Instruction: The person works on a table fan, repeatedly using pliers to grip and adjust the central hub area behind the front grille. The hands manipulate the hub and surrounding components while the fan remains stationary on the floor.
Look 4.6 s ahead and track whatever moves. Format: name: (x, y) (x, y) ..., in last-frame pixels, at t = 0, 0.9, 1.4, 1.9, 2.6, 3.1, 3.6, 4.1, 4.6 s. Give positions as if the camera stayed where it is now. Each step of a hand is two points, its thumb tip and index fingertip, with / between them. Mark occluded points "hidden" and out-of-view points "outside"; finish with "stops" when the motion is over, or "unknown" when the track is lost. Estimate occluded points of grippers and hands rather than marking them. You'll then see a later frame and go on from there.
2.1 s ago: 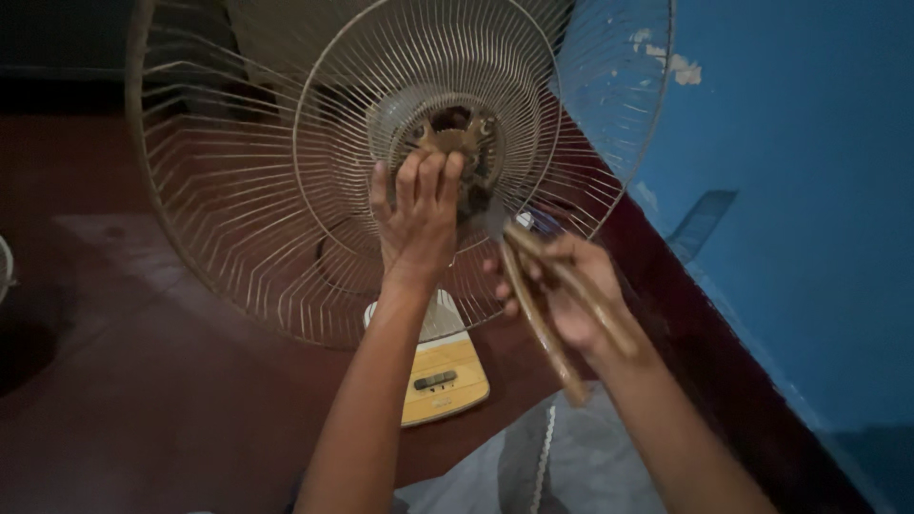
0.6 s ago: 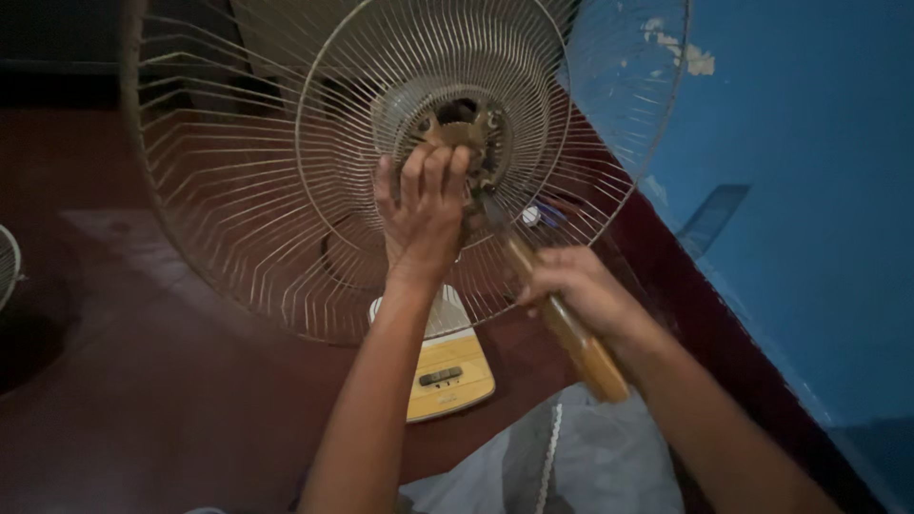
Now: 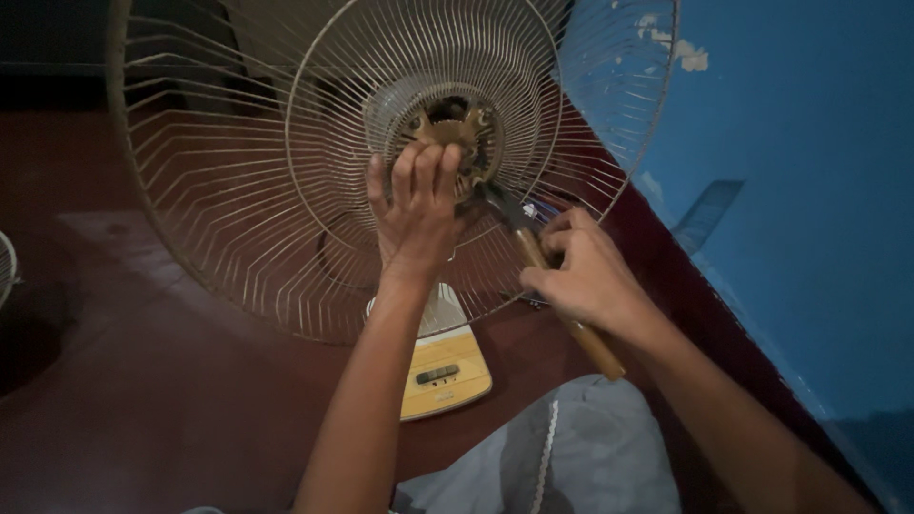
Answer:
pliers with brown handles: (540, 261) (551, 266) (553, 265) (559, 261) (550, 262) (549, 258) (564, 269) (557, 250) (564, 254)
left hand: (499, 208)/(454, 148) (462, 208)/(447, 149) (500, 222)/(531, 229) (512, 206)/(547, 222) (515, 201)/(547, 221) (520, 193)/(540, 206) (547, 215)/(549, 227) (545, 193)/(552, 203) (550, 209)/(571, 207)
right hand: (525, 281)/(542, 271) (562, 226)/(557, 253) (581, 226)/(570, 228) (631, 238)/(601, 244) (577, 341)/(559, 256) (661, 275)/(593, 236) (688, 294)/(684, 219) (602, 294)/(588, 248) (665, 246)/(570, 274)

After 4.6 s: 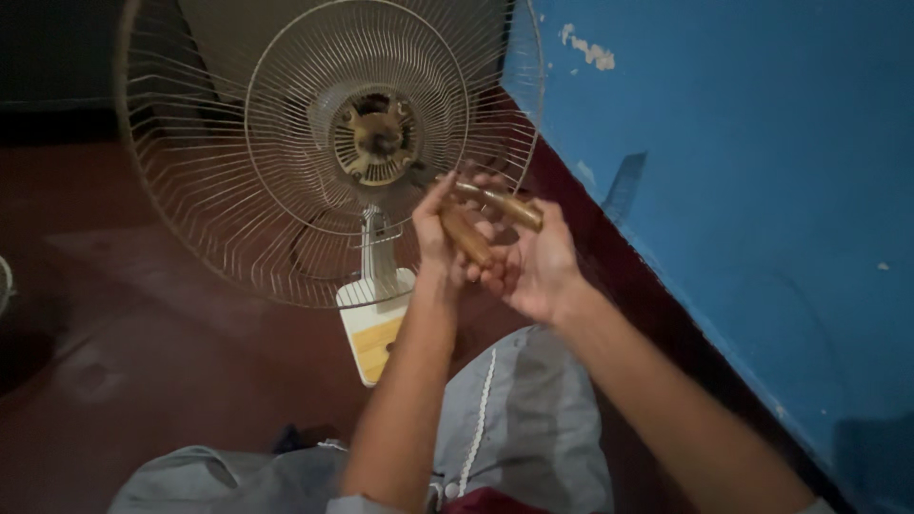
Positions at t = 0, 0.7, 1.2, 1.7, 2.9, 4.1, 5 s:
left hand: (453, 177)/(471, 176) (465, 163)/(474, 182) (465, 167)/(477, 173) (474, 181)/(489, 172) (479, 178)/(477, 176) (478, 176)/(488, 186) (479, 168)/(491, 191)
right hand: (536, 194)/(472, 225) (499, 196)/(501, 191) (483, 260)/(498, 182) (544, 165)/(495, 197) (487, 281)/(508, 197) (513, 190)/(501, 213) (511, 210)/(503, 226)

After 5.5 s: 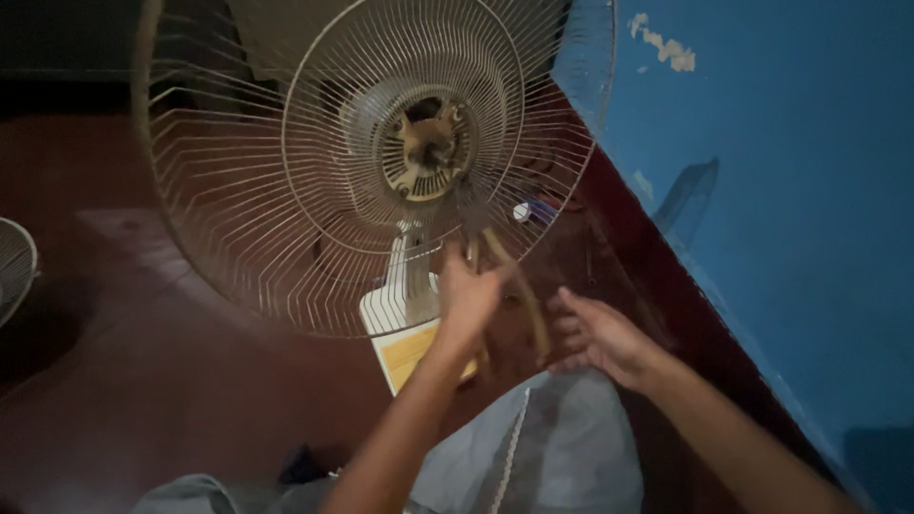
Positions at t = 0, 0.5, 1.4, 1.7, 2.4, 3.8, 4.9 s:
pliers with brown handles: (490, 268) (414, 286) (415, 287) (415, 284) (489, 248) (508, 234) (504, 219)
left hand: (512, 266)/(475, 245) (425, 299)/(403, 284) (425, 294)/(406, 287) (426, 292)/(408, 284) (480, 223)/(491, 243) (486, 197)/(523, 200) (492, 189)/(513, 195)
right hand: (566, 289)/(541, 310) (464, 192)/(478, 177) (462, 186)/(466, 172) (462, 191)/(472, 174) (511, 272)/(511, 261) (541, 231)/(531, 205) (552, 301)/(510, 215)

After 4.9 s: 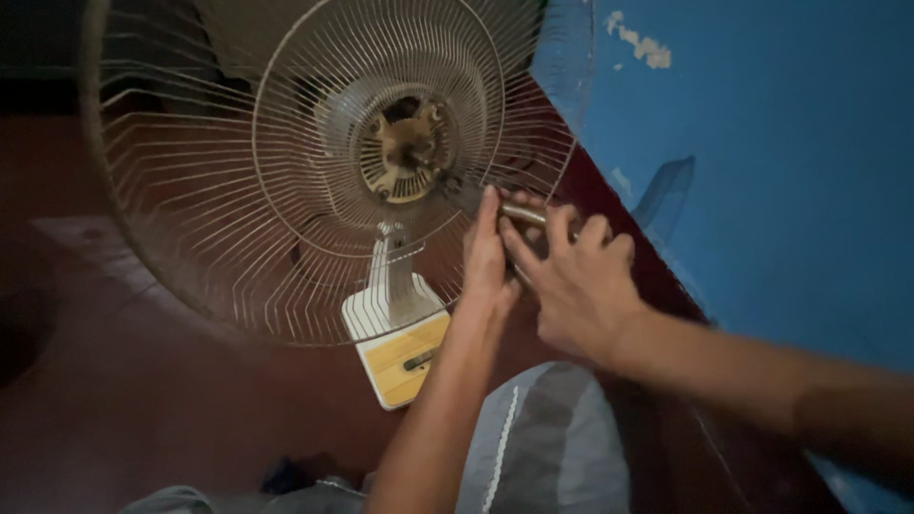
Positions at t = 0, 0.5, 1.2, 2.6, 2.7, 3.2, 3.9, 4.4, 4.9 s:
pliers with brown handles: (501, 221) (504, 232) (524, 246) (512, 241) (513, 240) (506, 240) (496, 243) stops
left hand: (487, 190)/(509, 196) (499, 191)/(514, 206) (270, 229)/(153, 225) (238, 272)/(220, 251) (238, 274)/(226, 254) (240, 276)/(229, 255) (512, 256)/(531, 259) (491, 258)/(510, 263) (486, 251)/(507, 256)
right hand: (555, 305)/(509, 218) (524, 326)/(506, 213) (610, 264)/(508, 236) (549, 332)/(536, 293) (548, 332)/(536, 289) (548, 316)/(535, 282) (520, 311)/(521, 274) (528, 260)/(534, 227) (507, 286)/(524, 237)

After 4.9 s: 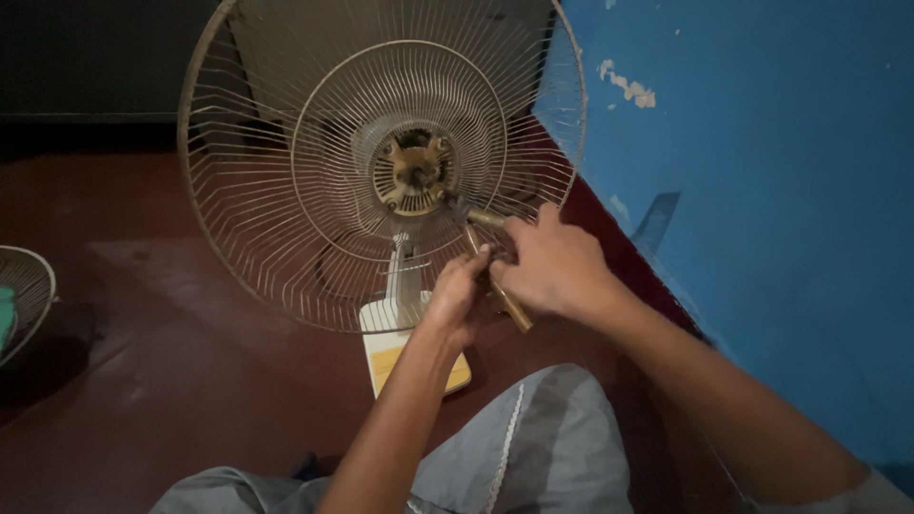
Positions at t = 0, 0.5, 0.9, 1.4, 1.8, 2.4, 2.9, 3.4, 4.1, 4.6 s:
pliers with brown handles: (488, 241) (488, 243) (498, 243) (497, 255) (487, 252) (506, 249) (514, 250) (508, 248) (494, 243) (489, 247)
left hand: (483, 248)/(501, 253) (475, 238)/(512, 230) (495, 213)/(505, 228) (501, 227)/(508, 234) (497, 216)/(502, 227) (507, 212)/(511, 224) (513, 221)/(524, 210) (504, 236)/(512, 216) (485, 230)/(513, 191) (486, 237)/(498, 191)
right hand: (496, 270)/(514, 233) (494, 321)/(493, 244) (507, 259)/(490, 253) (561, 276)/(499, 264) (486, 312)/(512, 243) (533, 262)/(515, 236) (573, 248)/(523, 253) (508, 313)/(514, 262) (497, 321)/(501, 274) (505, 318)/(512, 275)

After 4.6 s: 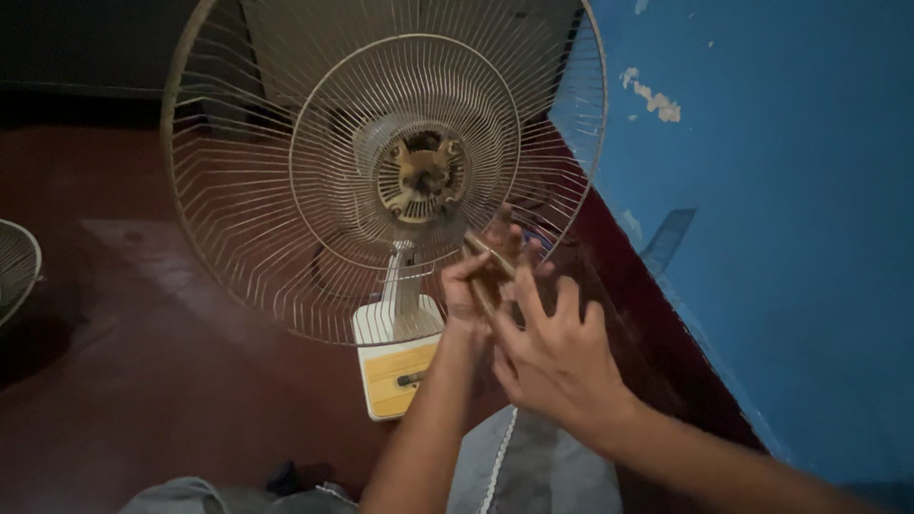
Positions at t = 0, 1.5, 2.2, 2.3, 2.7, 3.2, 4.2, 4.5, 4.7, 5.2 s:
pliers with brown handles: (488, 268) (484, 256) (489, 246) (488, 247) (492, 253) (489, 265) (496, 271) (498, 265) (495, 260) (484, 258)
left hand: (486, 257)/(502, 206) (475, 268)/(504, 213) (484, 256)/(496, 223) (482, 256)/(494, 225) (488, 244)/(509, 228) (490, 246)/(501, 249) (490, 285)/(511, 272) (494, 273)/(513, 258) (492, 260)/(509, 249) (486, 260)/(501, 231)
right hand: (501, 348)/(511, 302) (525, 282)/(510, 251) (489, 346)/(490, 256) (517, 342)/(493, 264) (516, 331)/(510, 240) (496, 325)/(529, 262) (550, 285)/(539, 267) (545, 264)/(532, 250) (533, 272)/(518, 253) (507, 371)/(500, 275)

